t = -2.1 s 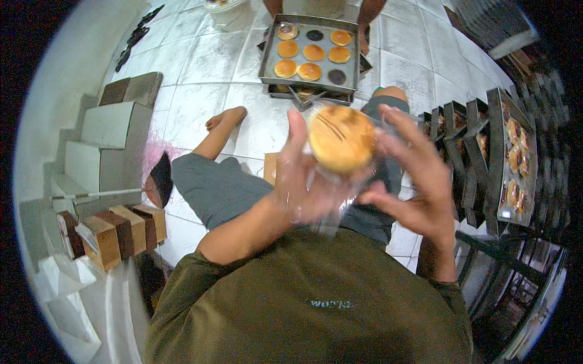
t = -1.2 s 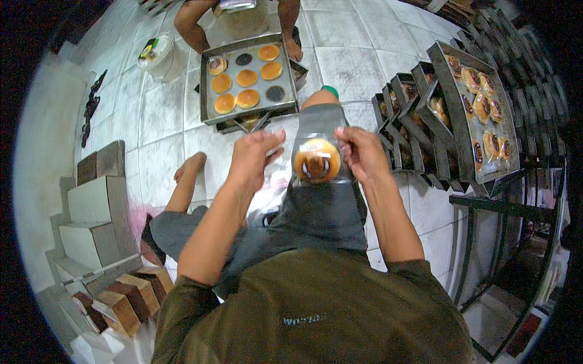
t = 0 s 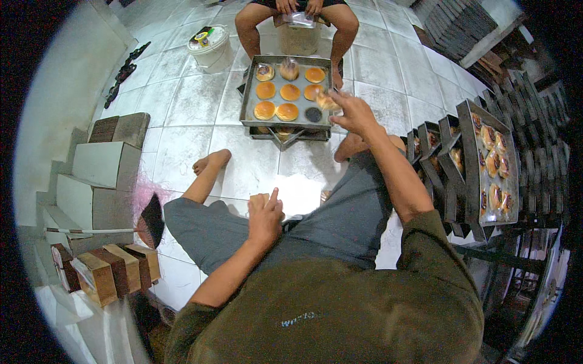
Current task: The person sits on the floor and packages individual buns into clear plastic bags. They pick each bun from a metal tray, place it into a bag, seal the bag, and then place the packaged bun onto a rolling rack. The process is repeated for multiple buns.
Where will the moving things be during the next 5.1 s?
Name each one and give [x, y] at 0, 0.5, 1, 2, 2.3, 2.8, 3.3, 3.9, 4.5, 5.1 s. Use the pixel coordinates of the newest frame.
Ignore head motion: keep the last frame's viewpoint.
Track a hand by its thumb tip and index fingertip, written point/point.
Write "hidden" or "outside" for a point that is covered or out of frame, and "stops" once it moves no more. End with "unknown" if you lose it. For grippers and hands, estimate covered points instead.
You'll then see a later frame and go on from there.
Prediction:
golden bun in clear bag: [326, 98] [318, 110] stops
round golden bun: [287, 112] [287, 112] [287, 112] [287, 129] [257, 183] [291, 163] [277, 180] [265, 179] [307, 161] [310, 186]
clear printed plastic bag: hidden [289, 202] [227, 171] [233, 159] [245, 162] [276, 136] [275, 159] [266, 162] [303, 157] [309, 192]
left hand: [277, 211]/[280, 200] [290, 238]/[280, 241] [226, 165]/[227, 169] [225, 150]/[233, 164] [229, 159]/[248, 165] [286, 175]/[271, 152] [245, 177]/[276, 170] [232, 188]/[261, 167] [245, 176]/[285, 197] [254, 161]/[309, 153]
right hand: [330, 111]/[327, 88] [304, 198]/[306, 194] [294, 139]/[300, 133] [291, 125]/[293, 128] [261, 202]/[264, 182] [306, 170]/[297, 158] [291, 181]/[296, 164] [307, 189]/[315, 165] [313, 173]/[315, 170] [311, 240]/[312, 231]

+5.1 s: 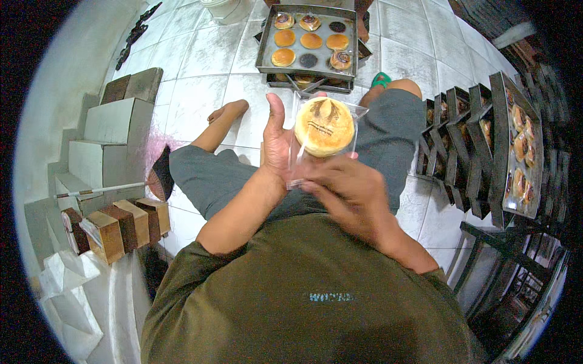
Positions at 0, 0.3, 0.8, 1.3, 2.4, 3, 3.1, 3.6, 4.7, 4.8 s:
round golden bun: [324, 126] [319, 126] [333, 130] [394, 163] [363, 102] [358, 157] [358, 154] [361, 151] [316, 59] [316, 59]
clear printed plastic bag: [323, 135] [320, 136] [334, 138] [395, 157] [364, 92] [359, 154] [359, 150] [362, 147] [316, 59] [316, 59]
clear printed plastic bag: hidden hidden hidden hidden hidden hidden hidden hidden [279, 141] [257, 124]
left hand: [262, 98]/[326, 93] [285, 98]/[325, 103] [307, 95]/[342, 111] [309, 112]/[374, 129] [348, 71]/[344, 69] [346, 154]/[339, 153] [346, 154]/[339, 153] [344, 151]/[342, 148] [266, 131]/[277, 140] [253, 117]/[253, 117]
right hand: [321, 190]/[323, 180] [296, 197]/[302, 188] [312, 180]/[318, 176] [394, 176]/[400, 151] [413, 103]/[414, 111] [419, 156]/[418, 148] [401, 150]/[406, 139] [374, 163]/[391, 137] [299, 153]/[295, 145] [290, 126]/[286, 115]

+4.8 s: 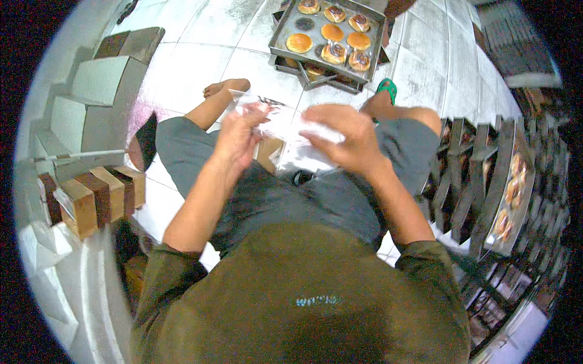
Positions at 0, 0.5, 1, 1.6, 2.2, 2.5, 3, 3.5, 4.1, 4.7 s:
round golden bun: [299, 43] [299, 43] [289, 72] [374, 100] [376, 111] [345, 129] [321, 120] [316, 126] [319, 134] [329, 124]
clear printed plastic bag: [271, 116] [288, 105] [268, 97] [297, 74] [301, 84] [297, 90] [287, 96] [304, 120] [312, 138] [320, 131]
left hand: [265, 107]/[263, 105] [263, 101]/[262, 101] [243, 84]/[250, 98] [257, 76]/[294, 80] [280, 91]/[314, 91] [281, 106]/[310, 99] [261, 125]/[276, 102] [326, 171]/[330, 153] [299, 110]/[344, 120] [308, 98]/[354, 107]
right hand: [310, 130]/[309, 117] [313, 37]/[315, 43] [288, 58]/[286, 63] [372, 115]/[388, 95] [382, 137]/[397, 120] [349, 156]/[360, 139] [337, 158]/[357, 114] [355, 152]/[358, 139] [347, 204]/[378, 138] [300, 240]/[312, 230]

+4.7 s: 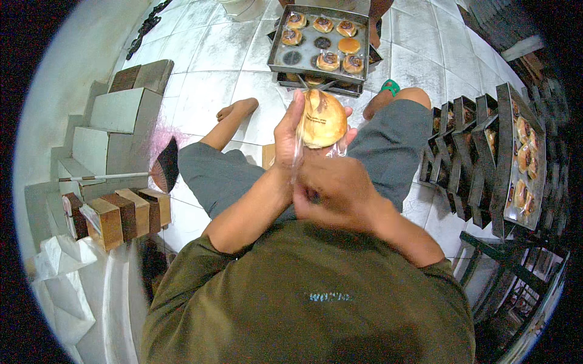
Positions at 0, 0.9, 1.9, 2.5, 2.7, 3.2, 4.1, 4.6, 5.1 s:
golden bun in clear bag: [353, 64] [353, 64] [353, 64] [353, 64] [353, 64] [353, 64] [358, 65] [400, 46] [538, 178]
round golden bun: [328, 61] [328, 61] [328, 61] [328, 61] [328, 61] [328, 61] [333, 63] [372, 45] [532, 149]
round golden bun: [322, 119] [374, 158] [377, 172] [291, 55] [291, 55] [291, 55] [295, 56] [316, 42] [515, 95]
clear printed plastic bag: [328, 61] [328, 61] [328, 61] [328, 61] [328, 61] [328, 61] [333, 63] [372, 45] [532, 149]
clear printed plastic bag: [320, 130] [375, 149] [377, 166] [291, 55] [291, 55] [291, 55] [295, 56] [316, 42] [515, 95]
clear printed plastic bag: hidden hidden hidden hidden hidden [306, 171] [274, 114] [279, 125] [264, 121]
square metal baking tray: [322, 43] [322, 43] [322, 43] [322, 43] [322, 43] [322, 43] [320, 44] [341, 17] [544, 110]
left hand: [287, 91]/[329, 93] [359, 122]/[356, 127] [350, 172]/[344, 170] [302, 166]/[302, 160] [301, 168]/[301, 162] [308, 186]/[295, 182] [268, 121]/[269, 119] [271, 128]/[269, 131] [262, 120]/[257, 124]
right hand: [293, 212]/[304, 203] [423, 132]/[418, 135] [382, 176]/[389, 160] [305, 104]/[306, 95] [314, 121]/[317, 109] [315, 162]/[318, 155] [324, 68]/[319, 75] [371, 56]/[364, 58] [528, 156]/[523, 145]

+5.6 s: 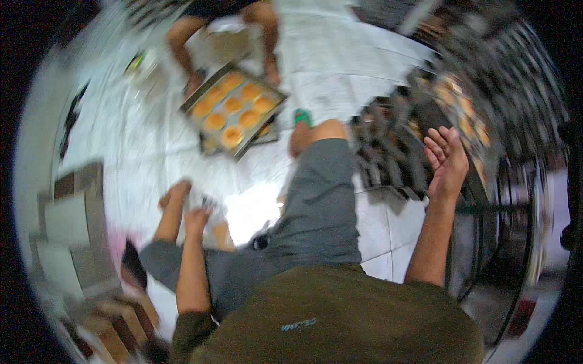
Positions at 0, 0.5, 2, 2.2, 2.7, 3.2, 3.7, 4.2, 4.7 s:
round golden bun: [249, 119] [248, 118] [231, 219] [240, 205] [257, 212] [231, 212] [251, 216] [265, 217] [263, 210]
clear printed plastic bag: [207, 203] [213, 194] [214, 192] [208, 197] [218, 213] [229, 208] [253, 219] [271, 234] [264, 223]
left hand: [209, 209]/[208, 213] [213, 204]/[213, 204] [198, 200]/[216, 194] [185, 213]/[209, 197] [251, 224]/[241, 210] [208, 220]/[230, 206] [239, 233]/[257, 242] [218, 201]/[271, 185] [222, 195]/[264, 182]
right hand: [445, 129]/[430, 129] [234, 117]/[242, 116] [238, 238]/[236, 205] [243, 217]/[243, 195] [266, 212]/[251, 202] [240, 241]/[231, 218] [260, 204]/[263, 200] [269, 218]/[269, 177] [285, 292]/[282, 283]

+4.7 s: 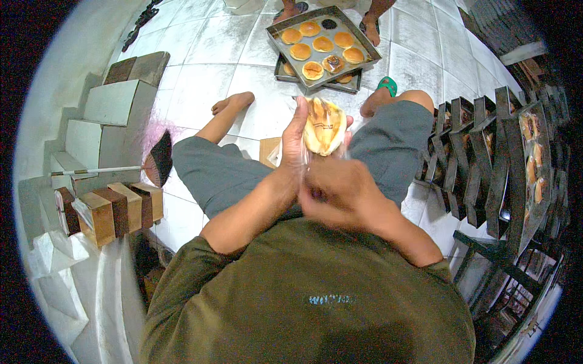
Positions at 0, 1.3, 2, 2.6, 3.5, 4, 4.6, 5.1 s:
round golden bun: [324, 126] [405, 131] [417, 164] [526, 186] hidden hidden hidden hidden
round golden bun: [353, 56] [353, 56] [353, 56] [353, 56] [353, 56] [353, 60] [356, 61] [326, 156]
clear printed plastic bag: [322, 136] [408, 122] [416, 159] [526, 186] hidden hidden hidden hidden
clear printed plastic bag: hidden hidden hidden hidden [247, 108] [257, 114] [268, 123] [263, 99]
left hand: [289, 97]/[336, 103] [361, 107]/[360, 106] [359, 159]/[355, 150] [292, 162]/[296, 153] [235, 106]/[241, 101] [250, 111]/[253, 112] [260, 121]/[262, 124] [258, 102]/[258, 112]
right hand: [309, 218]/[310, 207] [432, 153]/[428, 159] [418, 168]/[425, 151] [538, 176]/[533, 188] [293, 99]/[299, 96] [353, 54]/[360, 55] [347, 54]/[352, 57] [348, 138]/[326, 142]

